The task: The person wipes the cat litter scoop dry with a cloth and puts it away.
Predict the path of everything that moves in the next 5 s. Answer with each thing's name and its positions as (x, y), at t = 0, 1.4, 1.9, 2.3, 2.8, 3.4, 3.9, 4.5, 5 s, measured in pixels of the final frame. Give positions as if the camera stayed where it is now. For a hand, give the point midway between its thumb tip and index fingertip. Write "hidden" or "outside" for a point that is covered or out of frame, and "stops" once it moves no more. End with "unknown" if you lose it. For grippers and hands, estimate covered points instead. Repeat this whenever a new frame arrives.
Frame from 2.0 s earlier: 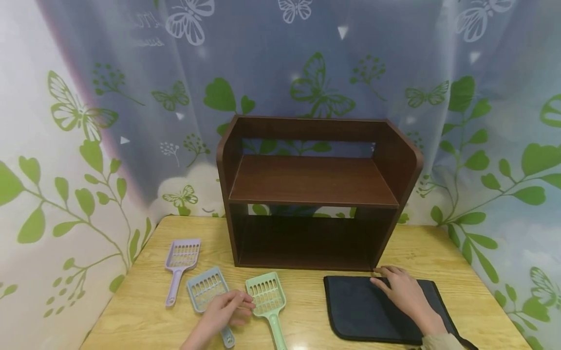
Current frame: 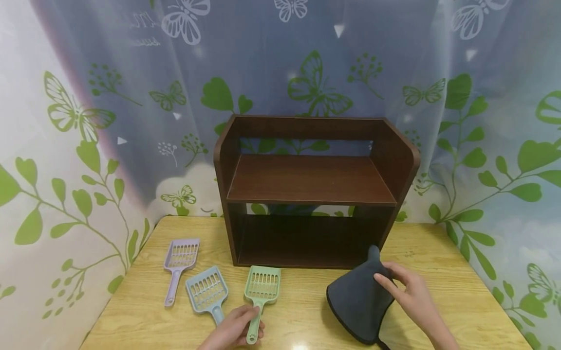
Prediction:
green litter scoop: (262, 291) (271, 279) (286, 270) (300, 269) (295, 260) (298, 265) (306, 266) (300, 257) (303, 263)
dark gray cloth: (362, 299) (362, 302) (364, 292) (355, 273) (345, 262) (352, 267) (361, 264) (347, 253) (353, 254)
left hand: (262, 305) (262, 284) (274, 275) (288, 275) (289, 268) (297, 272) (298, 274) (293, 268) (293, 269)
right hand: (370, 265) (368, 256) (350, 250) (325, 241) (298, 251) (297, 253) (311, 239) (300, 260) (316, 265)

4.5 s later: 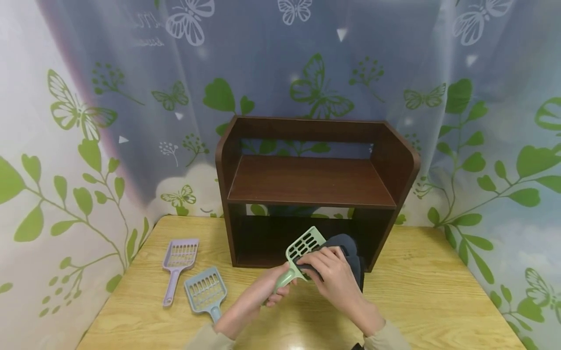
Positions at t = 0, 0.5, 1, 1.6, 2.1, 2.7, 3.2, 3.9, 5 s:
green litter scoop: (300, 259) (303, 265) (309, 272) (306, 271) (303, 263) (313, 266) (317, 275) (316, 274) (318, 297)
dark gray cloth: (347, 255) (353, 256) (367, 272) (366, 276) (345, 293) (331, 299) (330, 302) (338, 302) (347, 267)
left hand: (292, 269) (292, 270) (295, 277) (293, 276) (289, 271) (297, 273) (296, 279) (296, 276) (295, 289)
right hand: (300, 262) (316, 267) (324, 248) (324, 253) (342, 247) (339, 244) (336, 238) (340, 245) (298, 264)

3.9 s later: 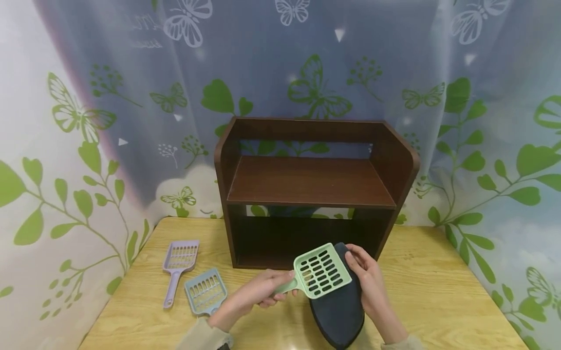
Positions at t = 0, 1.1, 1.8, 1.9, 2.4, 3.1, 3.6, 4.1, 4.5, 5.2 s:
green litter scoop: (316, 274) (318, 297) (317, 290) (315, 287) (312, 276) (304, 250) (302, 243) (305, 247) (307, 252) (298, 253)
dark gray cloth: (338, 302) (347, 267) (354, 262) (359, 267) (347, 291) (316, 280) (303, 303) (309, 298) (321, 286) (335, 280)
left hand: (296, 277) (295, 290) (295, 284) (294, 282) (292, 273) (291, 261) (292, 257) (293, 261) (293, 266) (282, 262)
right hand: (340, 246) (297, 265) (307, 257) (311, 254) (332, 240) (336, 244) (313, 264) (324, 256) (339, 243) (337, 241)

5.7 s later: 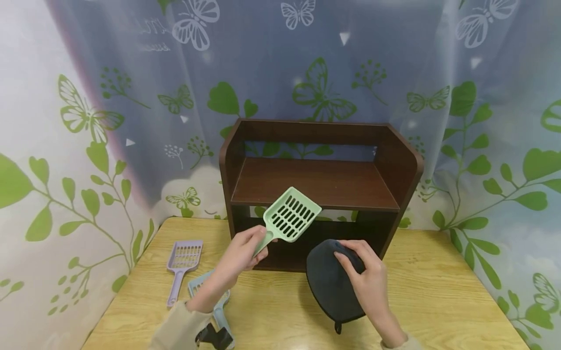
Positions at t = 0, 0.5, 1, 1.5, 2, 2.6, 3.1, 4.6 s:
green litter scoop: (287, 220) (279, 180) (271, 170) stops
left hand: (271, 231) (264, 190) (270, 175) (270, 174) (265, 175) (267, 167) (238, 169) (205, 301)
right hand: (334, 244) (331, 248) (330, 250) (330, 253) (330, 254) (331, 255) (333, 253) (326, 253)

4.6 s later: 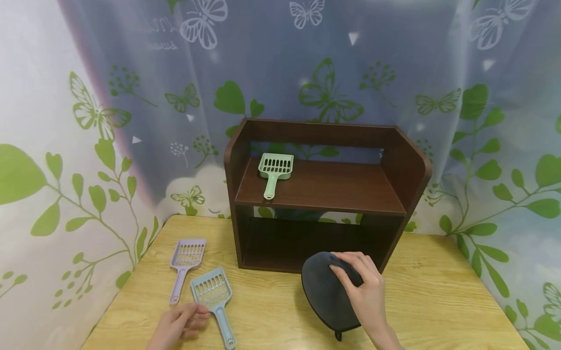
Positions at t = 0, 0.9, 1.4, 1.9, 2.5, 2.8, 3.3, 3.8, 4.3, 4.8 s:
dark gray cloth: (329, 290) (330, 292) (339, 293) (354, 294) (356, 281) (352, 282) (346, 258) (350, 255) (365, 262) (366, 285)
blue litter scoop: (214, 297) (214, 295) (223, 298) (251, 290) (291, 279) (306, 275) (304, 271) (308, 270) (316, 270) (308, 262)
left hand: (207, 301) (217, 303) (219, 303) (242, 295) (278, 282) (294, 277) (301, 272) (305, 273) (307, 272) (298, 266)
right hand: (330, 256) (331, 258) (337, 258) (336, 254) (330, 242) (316, 246) (305, 260) (311, 256) (327, 243) (329, 252)

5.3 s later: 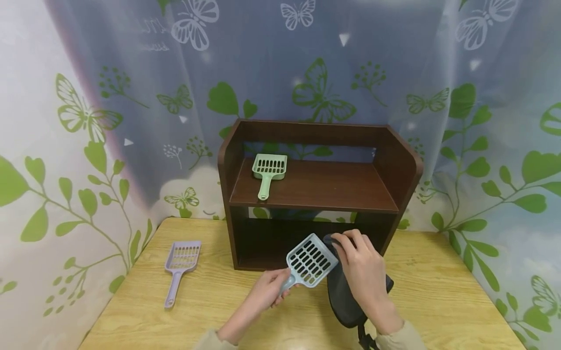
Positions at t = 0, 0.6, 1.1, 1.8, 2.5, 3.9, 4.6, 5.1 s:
dark gray cloth: (348, 285) (349, 260) (340, 259) (352, 279) (331, 299) (337, 281) (347, 292) (344, 296)
blue litter scoop: (307, 265) (303, 269) (301, 266) (303, 266) (309, 257) (318, 298) (316, 292) (314, 284)
left hand: (294, 269) (302, 270) (293, 269) (290, 270) (295, 262) (293, 292) (293, 289) (293, 282)
right hand: (329, 239) (302, 258) (308, 276) (329, 257) (345, 247) (306, 266) (324, 258) (338, 245)

